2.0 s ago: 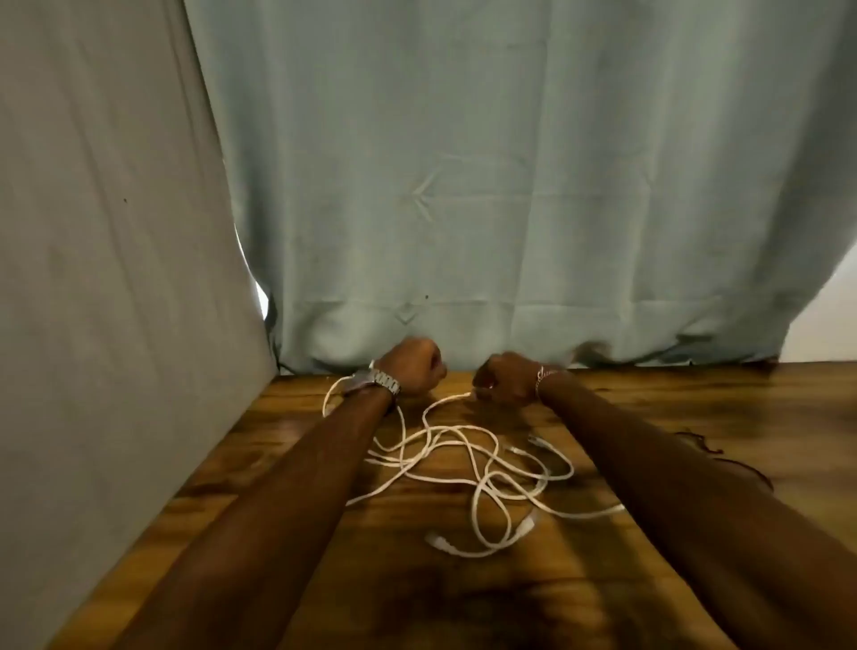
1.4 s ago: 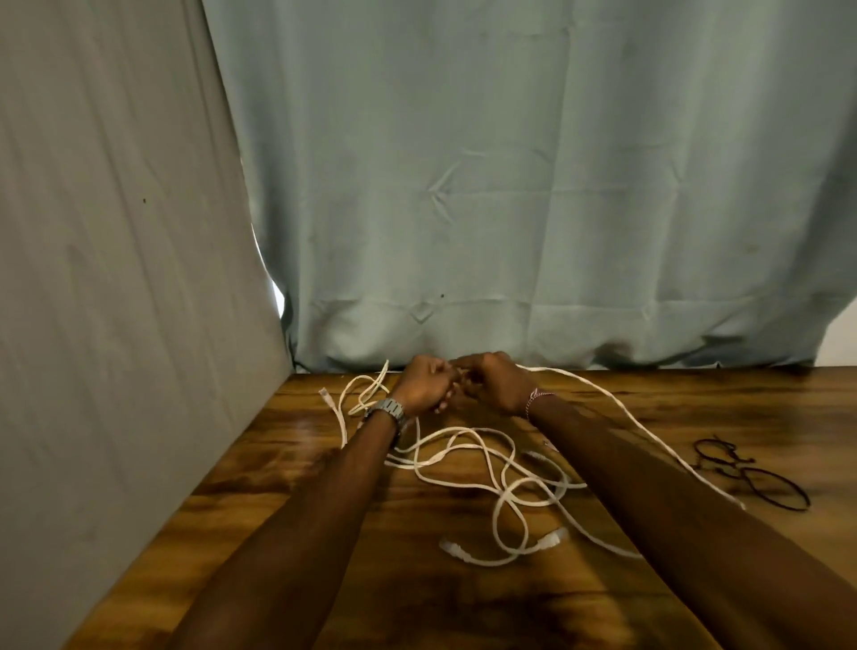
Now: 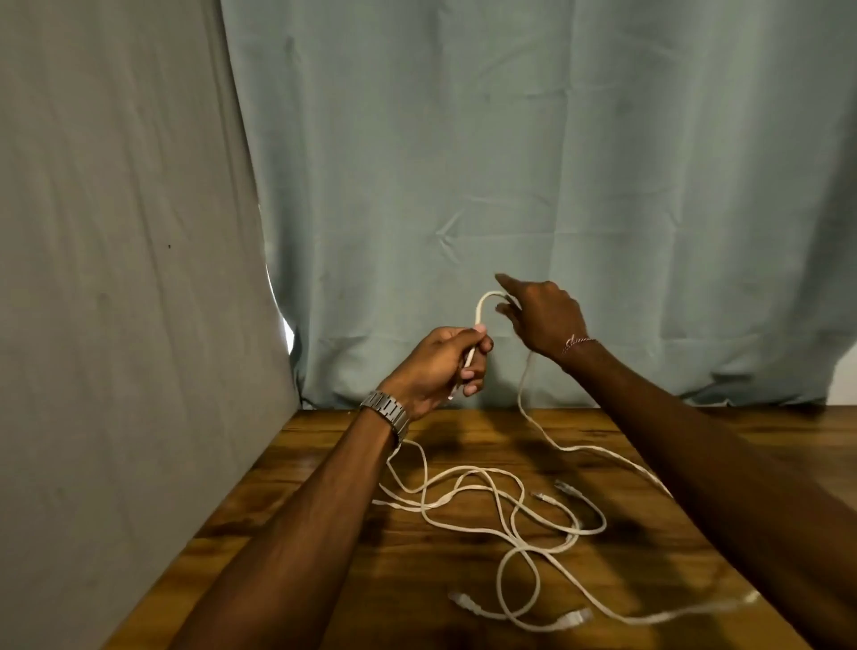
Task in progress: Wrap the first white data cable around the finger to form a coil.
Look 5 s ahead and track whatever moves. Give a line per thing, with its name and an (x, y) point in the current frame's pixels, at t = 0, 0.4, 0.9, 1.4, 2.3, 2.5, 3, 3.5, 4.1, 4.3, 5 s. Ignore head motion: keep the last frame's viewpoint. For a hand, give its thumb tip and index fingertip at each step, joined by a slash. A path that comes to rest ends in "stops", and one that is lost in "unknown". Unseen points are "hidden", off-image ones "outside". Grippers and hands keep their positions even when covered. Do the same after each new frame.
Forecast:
white data cable: (509, 300) (477, 341) (469, 350) (448, 380) (478, 370) (482, 364) (460, 347) (445, 367) (468, 363) (468, 357) (463, 363)
left hand: (479, 328)/(488, 355) (478, 308)/(483, 350) (464, 289)/(494, 294) (429, 312)/(452, 315) (471, 336)/(497, 381) (483, 336)/(491, 382) (460, 316)/(486, 331) (433, 317)/(454, 321) (474, 327)/(487, 366) (474, 327)/(482, 364) (479, 332)/(498, 317)
right hand: (499, 306)/(501, 277) (476, 312)/(463, 308) (462, 374)/(458, 362) (462, 391)/(448, 383) (491, 362)/(495, 345) (498, 342)/(504, 335) (482, 387)/(464, 348) (460, 389)/(455, 387) (491, 347)/(493, 336) (502, 338)/(501, 318) (478, 380)/(459, 351)

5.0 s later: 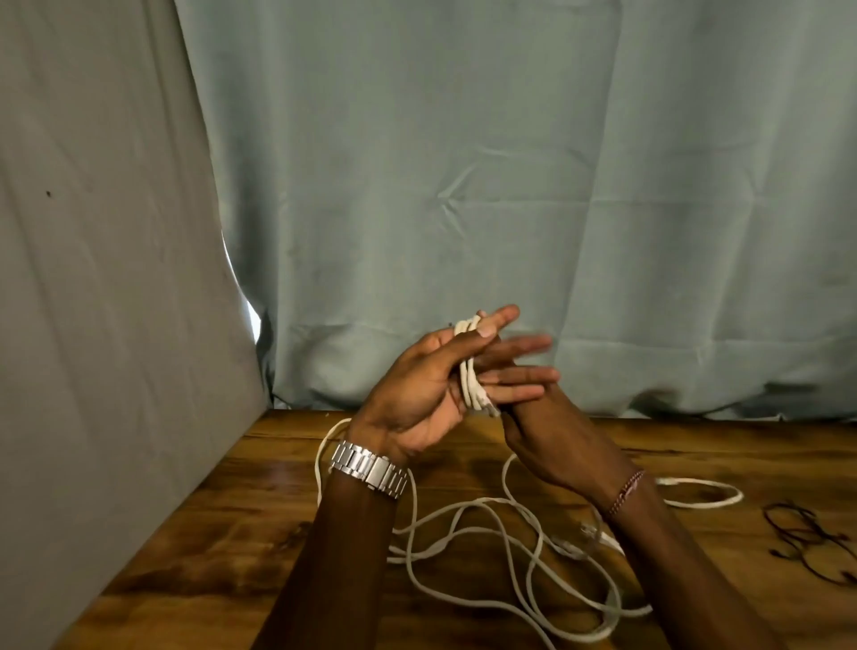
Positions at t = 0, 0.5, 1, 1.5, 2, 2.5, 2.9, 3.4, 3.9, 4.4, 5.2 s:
white data cable: (471, 375) (446, 360) (494, 377) (497, 350) (456, 346) (461, 338) (487, 351) (507, 350) (456, 328) (437, 316) (434, 320)
left hand: (498, 334)/(525, 311) (453, 330)/(448, 299) (514, 328)/(543, 338) (525, 351)/(559, 349) (467, 315)/(462, 279) (487, 331)/(462, 285) (524, 355)/(530, 327) (535, 357)/(574, 372) (490, 318)/(479, 265) (476, 307)/(443, 249) (474, 343)/(484, 310)
right hand: (492, 397)/(465, 355) (481, 440)/(470, 415) (527, 343)/(545, 331) (549, 350)/(520, 300) (481, 410)/(474, 398) (518, 406)/(500, 385) (553, 325)/(547, 309) (565, 330)/(555, 276) (487, 411)/(472, 386) (462, 402)/(474, 361) (496, 370)/(490, 322)

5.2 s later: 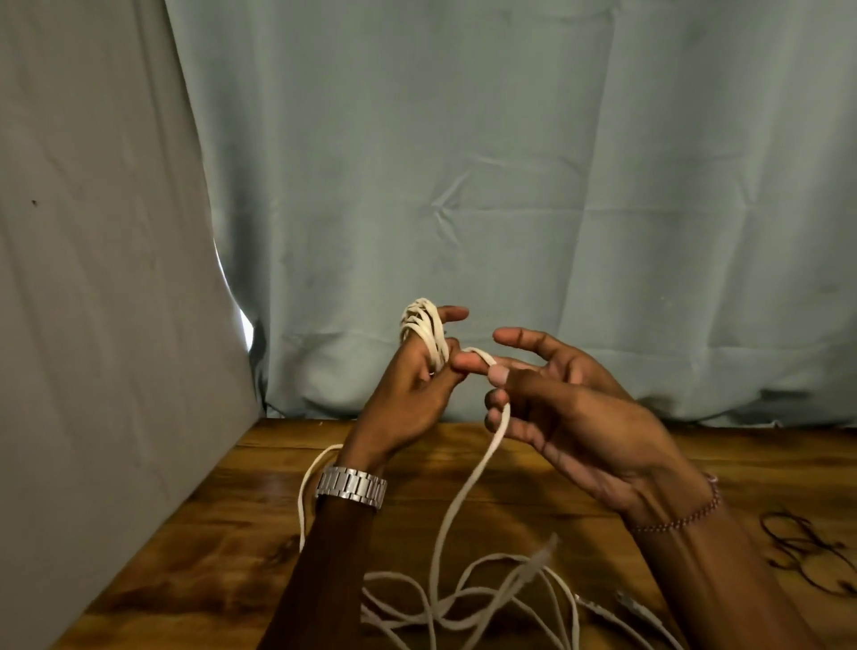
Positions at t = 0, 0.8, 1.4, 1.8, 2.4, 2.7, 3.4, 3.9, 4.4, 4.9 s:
white data cable: (427, 330) (415, 324) (450, 356) (488, 366) (438, 334) (436, 330) (431, 329) (436, 332) (486, 378) (491, 376)
left hand: (468, 353)/(478, 320) (453, 335)/(456, 329) (473, 354)/(464, 394) (492, 346)/(490, 390) (466, 326)/(465, 287) (465, 323)/(458, 280) (460, 319)/(454, 277) (465, 331)/(446, 285) (522, 368)/(516, 418) (467, 331)/(457, 379)
right hand: (489, 381)/(484, 331) (490, 369)/(480, 365) (501, 362)/(499, 357) (505, 365)/(485, 348) (444, 474)/(453, 469) (446, 436)/(441, 433) (496, 364)/(473, 375) (474, 414)/(479, 429) (547, 361)/(529, 333) (518, 365)/(475, 321)

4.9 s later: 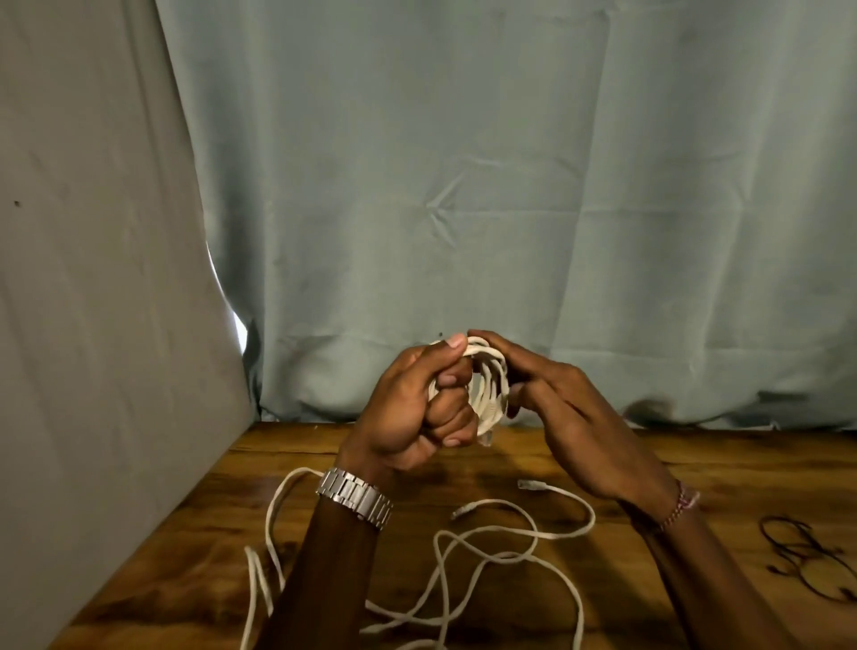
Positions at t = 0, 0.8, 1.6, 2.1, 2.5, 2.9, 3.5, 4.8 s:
white data cable: (485, 382) (482, 414) (496, 373) (489, 378) (487, 373) (474, 385) (489, 379) (495, 383)
left hand: (460, 336)/(449, 385) (488, 344)/(478, 393) (512, 339)/(483, 342) (495, 357)/(504, 367) (491, 347)/(502, 350) (474, 350)/(463, 366) (481, 327)/(484, 362) (481, 348)/(511, 375)
right hand: (512, 370)/(468, 325) (501, 414)/(463, 337) (509, 401)/(507, 335) (502, 398)/(499, 331) (505, 389)/(490, 316) (488, 381)/(476, 343) (507, 357)/(492, 329) (465, 435)/(491, 344)

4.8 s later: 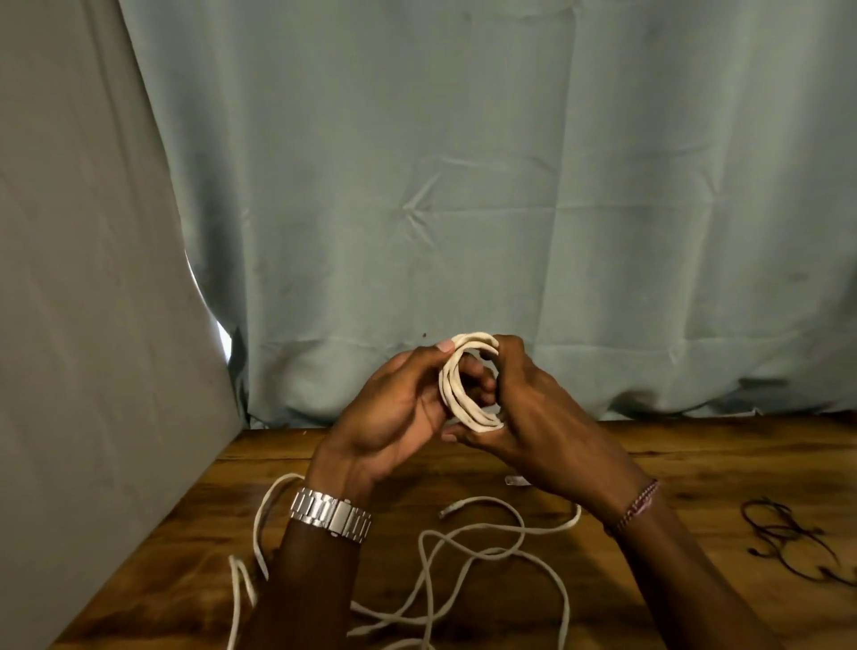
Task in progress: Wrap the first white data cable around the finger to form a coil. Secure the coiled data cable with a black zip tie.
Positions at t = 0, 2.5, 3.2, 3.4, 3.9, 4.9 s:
white data cable: (470, 382) (602, 462) (600, 466) (595, 468) (622, 484) (564, 461)
tangled white data cable: (439, 560) outside (499, 602) (501, 633) (430, 593) (430, 593)
black zip tie: (771, 523) (771, 523) (771, 523) (771, 523) (756, 510) (599, 393)
left hand: (455, 348)/(485, 373) (566, 406)/(575, 444) (564, 414)/(572, 448) (562, 413)/(567, 448) (589, 428)/(605, 459) (534, 408)/(548, 442)
right hand: (441, 434)/(466, 343) outside (559, 574)/(555, 586) (573, 592)/(560, 572) (757, 549)/(767, 551) (659, 413)/(642, 408)

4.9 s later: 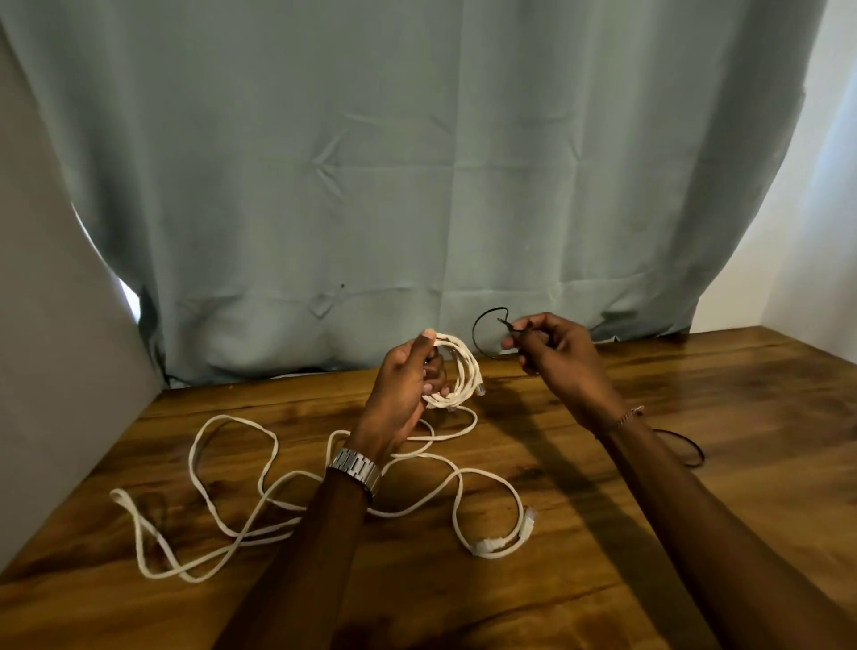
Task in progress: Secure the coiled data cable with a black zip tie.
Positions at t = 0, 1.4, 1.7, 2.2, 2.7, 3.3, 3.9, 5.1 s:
white data cable: (454, 371) (387, 318) (383, 314) (379, 312) (384, 314) (380, 310) (362, 326) (354, 323)
black zip tie: (490, 324) (364, 284) (365, 295) (366, 304) (368, 291) (351, 287) (334, 295) (323, 282)
left hand: (431, 333)/(441, 357) (362, 279)/(385, 300) (356, 275)/(377, 297) (359, 272)/(379, 299) (372, 272)/(397, 286) (367, 276)/(383, 294) (341, 282)/(361, 293) (327, 278)/(342, 302)
right hand: (523, 329)/(512, 327) (393, 294)/(392, 287) (394, 300)/(402, 289) (392, 318)/(399, 305) (396, 297)/(407, 290) (385, 300)/(405, 297) (356, 317)/(361, 292) (394, 315)/(339, 263)

